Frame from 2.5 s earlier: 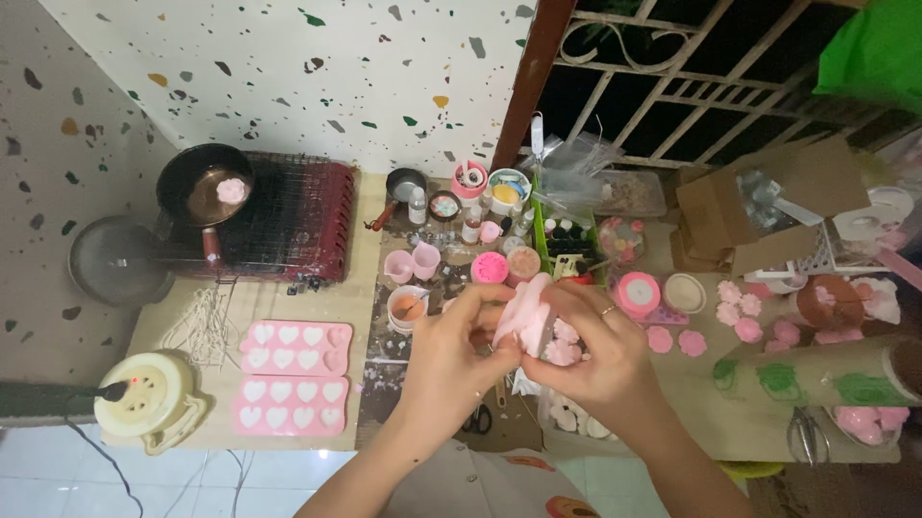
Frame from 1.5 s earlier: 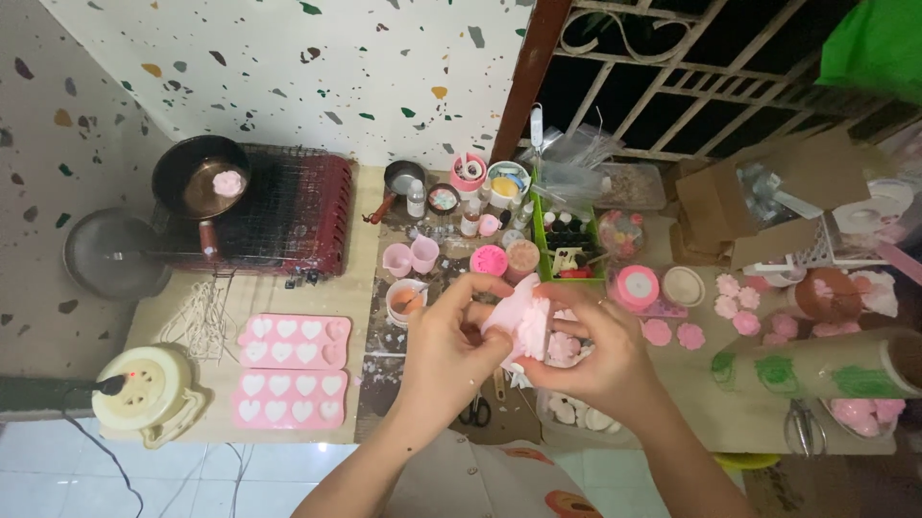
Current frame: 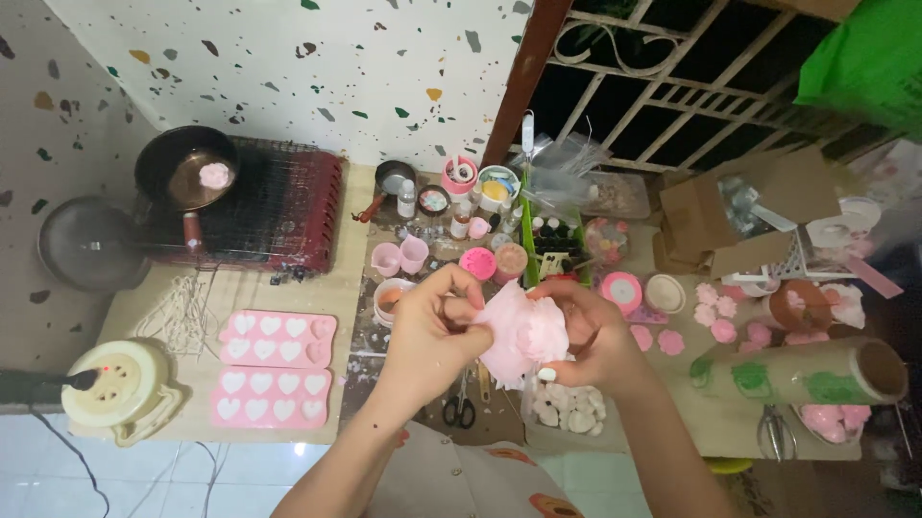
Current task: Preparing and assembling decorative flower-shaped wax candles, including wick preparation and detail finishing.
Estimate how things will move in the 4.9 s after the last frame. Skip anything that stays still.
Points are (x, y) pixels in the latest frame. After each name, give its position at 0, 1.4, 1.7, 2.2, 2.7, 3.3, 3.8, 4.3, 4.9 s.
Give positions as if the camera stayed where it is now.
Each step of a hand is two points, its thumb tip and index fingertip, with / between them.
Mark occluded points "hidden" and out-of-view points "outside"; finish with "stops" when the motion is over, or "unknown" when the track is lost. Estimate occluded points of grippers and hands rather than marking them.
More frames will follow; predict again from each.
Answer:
pink silicone flower mold: (513, 334) (502, 330) (497, 332) (481, 339) (429, 302) (411, 320) (426, 322) (419, 328) (413, 323)
pale pink wax flower: (546, 334) (559, 336) (555, 340) (541, 353) (544, 342) (527, 350) (468, 364) (445, 373) (445, 373)
left hand: (486, 332)/(473, 311) (490, 310)/(490, 293) (486, 310)/(494, 286) (479, 308)/(474, 299) (399, 284)/(399, 278) (396, 324)/(406, 293) (412, 302)/(420, 292) (408, 305)/(423, 300) (393, 300)/(409, 305)
right hand: (543, 370)/(534, 294) (557, 379)/(551, 298) (562, 383)/(552, 300) (557, 386)/(532, 311) (557, 379)/(538, 298) (540, 385)/(543, 298) (471, 375)/(475, 350) (473, 340)/(476, 325) (446, 331)/(439, 319)

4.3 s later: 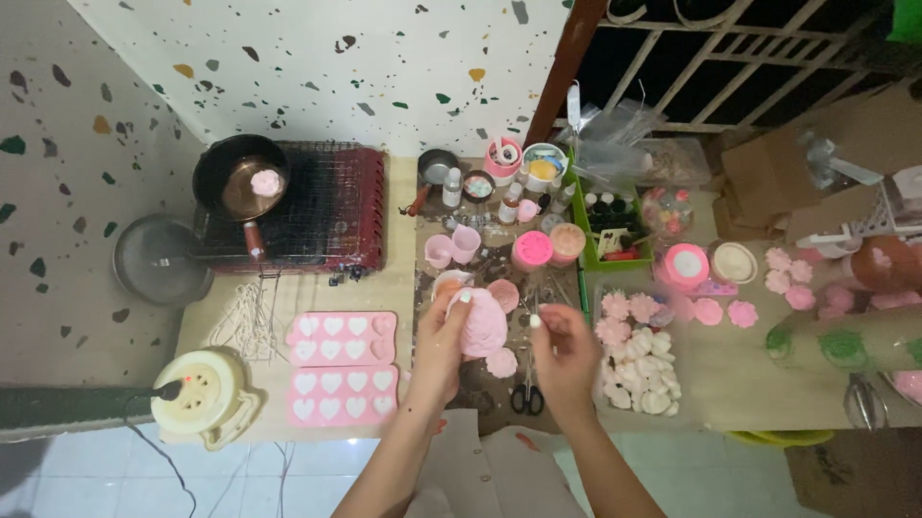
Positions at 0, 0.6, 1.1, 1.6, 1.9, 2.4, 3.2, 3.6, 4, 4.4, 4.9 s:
pink silicone flower mold: (478, 322) (477, 321) (476, 313) (459, 392) (460, 400) (456, 393) (317, 335) (345, 333) (380, 334) (423, 340) (455, 333)
left hand: (465, 300)/(479, 293) (454, 299)/(471, 302) (457, 308)/(471, 313) (454, 365)/(461, 369) (450, 376)/(457, 380) (441, 373)/(445, 379) (293, 341)/(293, 325) (325, 332)/(330, 323) (365, 332)/(368, 325) (403, 337)/(406, 329) (436, 326)/(441, 315)
right hand: (532, 330)/(535, 314) (512, 327)/(504, 316) (465, 332)/(482, 307) (469, 373)/(467, 375) (458, 383)/(461, 385) (448, 373)/(451, 375) (325, 194)/(329, 197) (577, 334)/(579, 324) (552, 326)/(552, 318) (534, 313)/(534, 310) (532, 322)/(532, 308)

